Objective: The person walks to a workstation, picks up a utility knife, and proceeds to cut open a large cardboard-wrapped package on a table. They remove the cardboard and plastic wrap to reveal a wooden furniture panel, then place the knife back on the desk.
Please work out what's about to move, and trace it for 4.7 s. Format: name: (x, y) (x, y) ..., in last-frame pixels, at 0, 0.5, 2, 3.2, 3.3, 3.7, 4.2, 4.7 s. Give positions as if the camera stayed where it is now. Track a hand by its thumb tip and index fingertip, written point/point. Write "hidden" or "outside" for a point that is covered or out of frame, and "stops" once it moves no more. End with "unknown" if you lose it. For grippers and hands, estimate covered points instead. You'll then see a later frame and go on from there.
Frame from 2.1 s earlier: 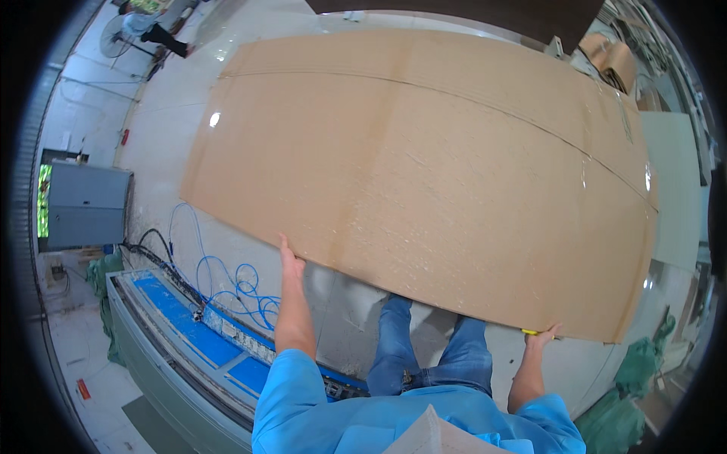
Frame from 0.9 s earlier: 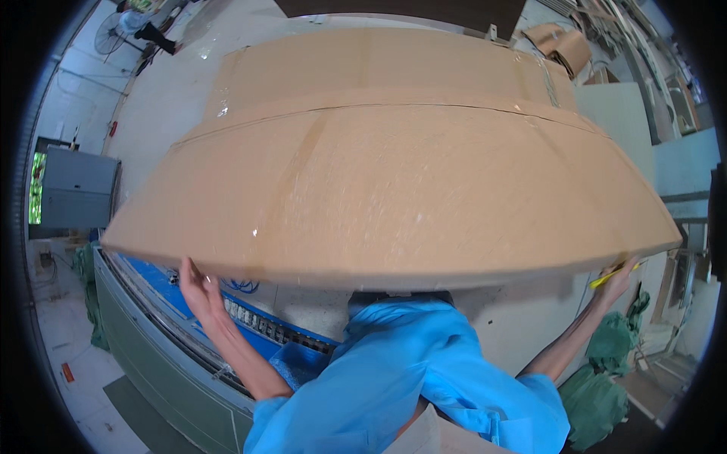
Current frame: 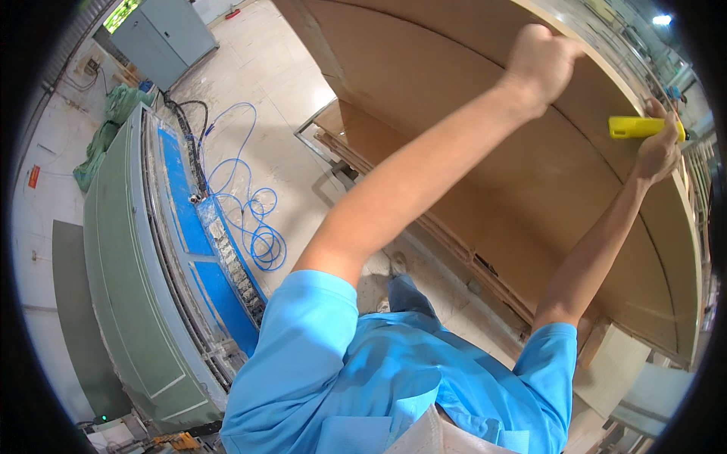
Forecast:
large flat cardboard package: (511, 159) (463, 95) outside (540, 175) (544, 181) (600, 247) (638, 289) (647, 315)
yellow utility knife: (643, 127) (653, 135) (637, 79) (467, 386) (457, 392) (518, 412) (582, 401) (672, 362)
left hand: (578, 55)/(576, 64) outside (230, 20)/(238, 14) outside outside (675, 165)/(664, 123) (702, 256)/(697, 217) (705, 267)/(699, 236)
right hand: (677, 123)/(659, 104) (672, 122)/(662, 108) (651, 87)/(656, 97) (477, 385)/(472, 379) (465, 396)/(458, 390) (524, 415)/(517, 411) (593, 395)/(592, 391) (681, 357)/(681, 353)

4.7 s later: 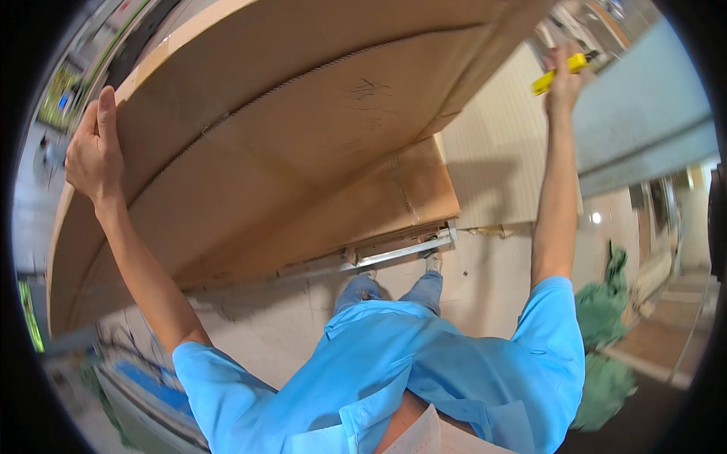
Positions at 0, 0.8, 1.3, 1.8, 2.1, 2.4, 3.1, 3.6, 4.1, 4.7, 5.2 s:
large flat cardboard package: (278, 159) (317, 182) (298, 253) (427, 206) (362, 176) (330, 178) (304, 143) (282, 131) (329, 171) (366, 195) (321, 187)
yellow utility knife: (561, 73) (599, 103) (613, 151) (618, 129) (620, 128) (614, 122) (548, 12) outside (434, 65) (448, 76) (393, 198)
left hand: (109, 91)/(104, 101) (75, 291)/(75, 265) (65, 265)/(73, 245) (69, 256)/(57, 251) (372, 218)/(372, 220) (440, 210)/(451, 209) (424, 211)/(437, 202) (434, 226)/(442, 222) (455, 289)/(469, 284) (456, 274)/(462, 278) (438, 242)/(440, 248)
right hand: (563, 48)/(563, 44) (624, 88)/(611, 65) (643, 131)/(628, 105) (643, 110)/(621, 66) (645, 111)/(608, 55) (630, 97)/(591, 50) outside outside (424, 53)/(415, 60) (438, 67)/(436, 72) (401, 197)/(398, 198)

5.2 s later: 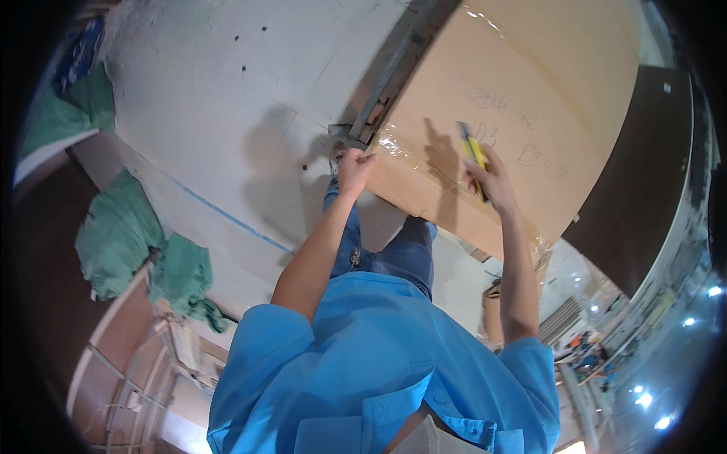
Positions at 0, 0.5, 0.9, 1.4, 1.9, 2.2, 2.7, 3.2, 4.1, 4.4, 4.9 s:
large flat cardboard package: (528, 102) (507, 70) (507, 75) (524, 89) (510, 126) (504, 143) (500, 143) (496, 149) stops
yellow utility knife: (475, 153) (386, 129) (395, 121) (415, 121) (436, 155) (484, 196) (417, 153) (491, 202) (440, 164) (437, 166) (513, 219)
left hand: (375, 159)/(366, 156) (393, 157)/(387, 157) (393, 159)/(388, 159) (394, 155)/(389, 153) (379, 159)/(377, 157) (378, 145)/(373, 148) (378, 159)/(369, 154) (385, 157)/(380, 150) (386, 162)/(386, 155) (386, 162)/(385, 155) (410, 172)/(405, 160)
right hand: (471, 162)/(468, 158) (393, 126)/(389, 121) (401, 110)/(401, 112) (417, 126)/(424, 121) (440, 162)/(439, 150) (489, 203)/(488, 195) (427, 164)/(423, 154) (494, 206)/(495, 198) (446, 175)/(443, 167) (445, 176)/(441, 168) (514, 218)/(514, 214)

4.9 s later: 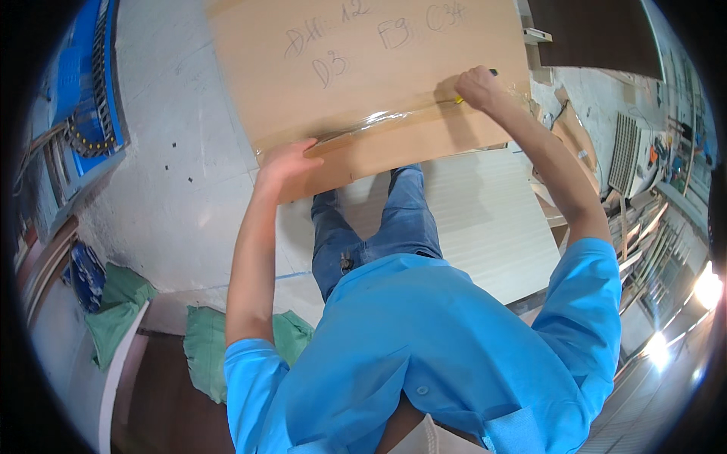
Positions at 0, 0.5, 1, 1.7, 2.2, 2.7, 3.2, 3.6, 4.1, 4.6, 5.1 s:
large flat cardboard package: (369, 62) (344, 60) (337, 52) (317, 37) (308, 28) (311, 30) (311, 17) (324, 19) (346, 57) (376, 36) outside
yellow utility knife: (462, 98) (385, 114) (419, 108) (510, 90) (491, 96) (523, 91) (507, 101) (542, 126) (481, 128) (358, 135) (342, 117)
left hand: (317, 157)/(310, 149) (345, 155)/(334, 149) (342, 161)/(330, 160) (430, 131)/(418, 119) (445, 129)/(437, 120) (457, 129)/(448, 119) (476, 125)/(465, 115) (494, 182)/(490, 163) (454, 191)/(453, 174) (326, 231)/(318, 215) (299, 251)/(300, 237)
right hand: (462, 96)/(460, 92) (402, 110)/(397, 109) (431, 104)/(430, 106) (521, 93)/(519, 91) (502, 99)/(498, 97) (531, 98)/(528, 97) (516, 105)/(514, 103) (546, 130)/(546, 128) (477, 122)/(474, 125) (353, 136)/(356, 137) (333, 116)/(334, 117)

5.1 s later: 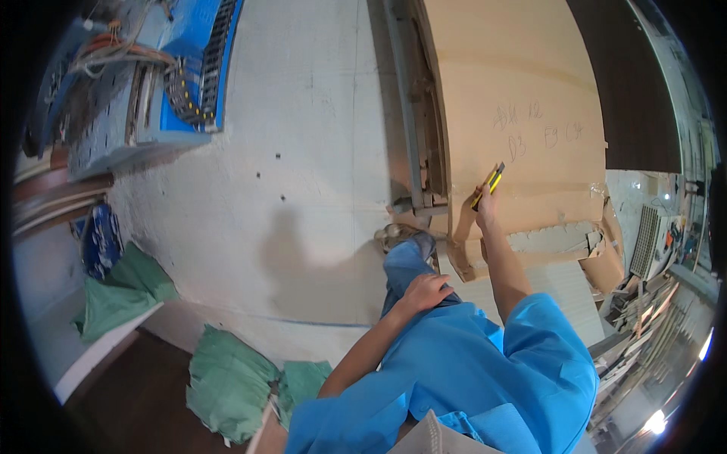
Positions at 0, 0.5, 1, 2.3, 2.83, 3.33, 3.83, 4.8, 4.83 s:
large flat cardboard package: (517, 102) (517, 102) (517, 102) (517, 102) (517, 102) (517, 102) outside stops
yellow utility knife: (490, 185) (481, 178) outside outside outside outside outside outside outside
left hand: (449, 287)/(446, 276) (266, 220)/(269, 224) (267, 107)/(270, 114) outside unknown
right hand: (484, 182)/(482, 183) (471, 172)/(470, 173) (341, 3)/(344, 2) outside outside outside outside outside outside

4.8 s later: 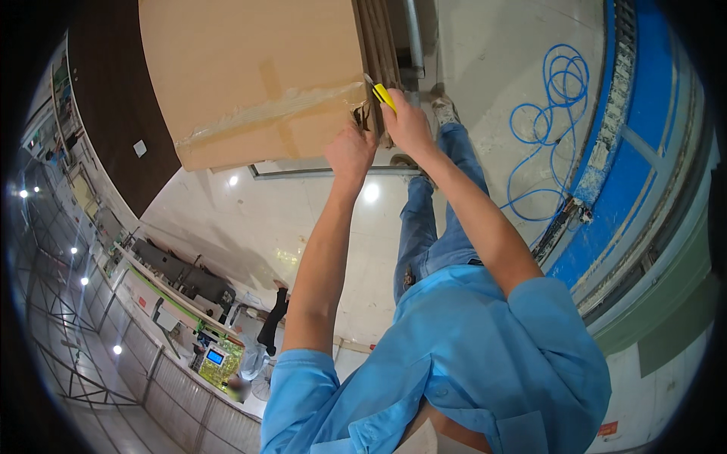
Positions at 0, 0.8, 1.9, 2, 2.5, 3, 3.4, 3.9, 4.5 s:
large flat cardboard package: (256, 62) (259, 53) (276, 76) (278, 75) (281, 66) (244, 24) stops
yellow utility knife: (384, 96) (392, 125) (313, 79) (326, 76) (406, 66) (367, 140) (248, 183) (234, 162) (210, 126)
left hand: (365, 131)/(355, 134) (369, 127)/(358, 129) (391, 125)/(380, 124) (390, 126)/(380, 125) (392, 124)/(382, 124) (371, 200)/(373, 193) (302, 289)/(306, 288) (224, 227)/(229, 222) (215, 235)/(218, 234)
right hand: (385, 106)/(389, 93) (394, 135)/(397, 129) (329, 73)/(328, 73) (340, 72)/(341, 72) (418, 64)/(420, 59) (370, 155)/(370, 140) (251, 191)/(259, 182) (232, 167)/(238, 163) (204, 127)/(213, 126)

